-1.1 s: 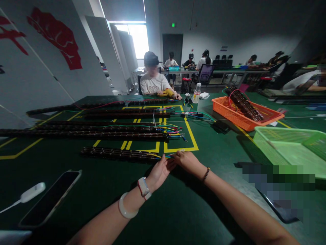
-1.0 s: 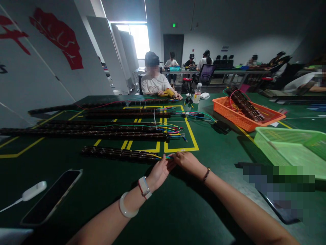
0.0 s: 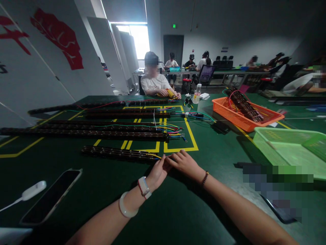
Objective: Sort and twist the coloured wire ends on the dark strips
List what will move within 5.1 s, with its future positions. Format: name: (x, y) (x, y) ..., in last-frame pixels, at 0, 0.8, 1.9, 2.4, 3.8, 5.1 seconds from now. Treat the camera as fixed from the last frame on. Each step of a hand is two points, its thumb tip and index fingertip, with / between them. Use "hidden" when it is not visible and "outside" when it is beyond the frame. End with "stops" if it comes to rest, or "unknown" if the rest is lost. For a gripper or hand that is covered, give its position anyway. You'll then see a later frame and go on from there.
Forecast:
right hand: (173, 164)/(166, 159) (176, 163)/(170, 160) (175, 149)/(174, 149) (177, 152)/(176, 149) (178, 156)/(183, 157) (180, 160)/(177, 158)

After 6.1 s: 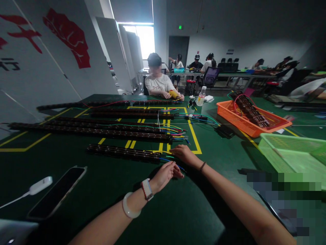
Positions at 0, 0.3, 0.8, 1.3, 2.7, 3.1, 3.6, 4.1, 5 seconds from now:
left hand: (176, 163)/(179, 168) (176, 163)/(179, 168) (175, 162)/(178, 169) (172, 158)/(180, 160) (168, 157)/(175, 159) (168, 158)/(175, 156) (168, 157)/(176, 159) stops
right hand: (173, 154)/(170, 152) (172, 153)/(169, 154) (166, 161)/(172, 161) (169, 159)/(172, 161) (174, 158)/(178, 159) (174, 163)/(176, 166) (173, 165)/(175, 167) (173, 163)/(176, 168) (176, 165)/(174, 164)

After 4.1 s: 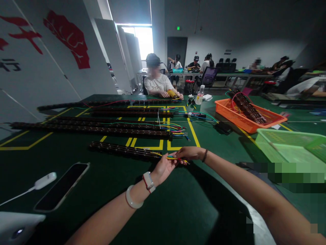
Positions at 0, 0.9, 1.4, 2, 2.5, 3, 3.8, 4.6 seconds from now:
right hand: (174, 157)/(176, 162) (176, 159)/(174, 159) (176, 161)/(174, 159) (192, 158)/(189, 158) (186, 165)/(181, 158) (178, 168)/(182, 177) (175, 168)/(177, 172) (180, 150)/(180, 150)

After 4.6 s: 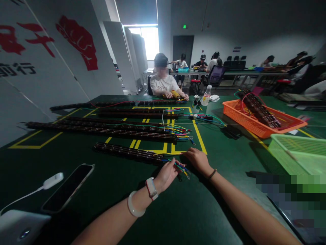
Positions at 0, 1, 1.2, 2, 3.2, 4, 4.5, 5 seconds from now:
left hand: (175, 159)/(177, 162) (174, 157)/(180, 161) (174, 157)/(179, 163) (174, 160)/(176, 164) (183, 164)/(185, 174) (182, 163)/(184, 174) (181, 162)/(184, 175) (179, 161)/(186, 171)
right hand: (185, 155)/(184, 155) (187, 166)/(190, 167) (187, 159)/(191, 160) (187, 180)/(185, 171) (181, 167)/(183, 169) (175, 158)/(173, 156) (175, 158)/(171, 158) (169, 163)/(174, 163)

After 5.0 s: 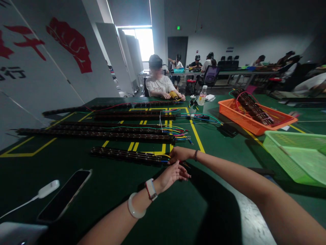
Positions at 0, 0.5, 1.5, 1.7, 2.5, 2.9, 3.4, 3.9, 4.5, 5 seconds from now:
left hand: (179, 161)/(186, 171) (169, 157)/(175, 155) (171, 158)/(178, 156) (171, 158)/(178, 154) (172, 158)/(179, 159) (171, 157)/(179, 159) (173, 158)/(179, 160) (173, 158)/(180, 161) (173, 158)/(180, 161) (174, 159)/(178, 162)
right hand: (169, 164)/(174, 164) (172, 162)/(169, 161) (176, 160)/(179, 169) (176, 164)/(177, 172) (176, 166)/(174, 169) (176, 165)/(178, 168) (180, 165)/(177, 161) (188, 173)/(180, 171) (187, 172)/(178, 169) (183, 170)/(182, 170)

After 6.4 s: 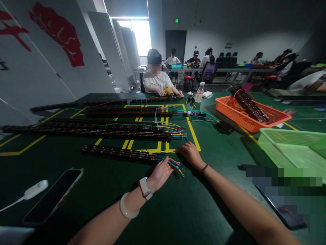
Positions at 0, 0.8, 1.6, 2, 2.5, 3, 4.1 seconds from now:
left hand: (170, 157)/(172, 160) (169, 156)/(173, 160) (169, 157)/(173, 162) (168, 157)/(173, 161) (170, 156)/(175, 161) (169, 156)/(177, 163) (176, 161)/(181, 173)
right hand: (179, 151)/(178, 151) (180, 178)/(183, 173) (181, 157)/(187, 159) (180, 159)/(184, 159) (183, 180)/(180, 170) (181, 163)/(177, 161) (176, 167)/(178, 167)

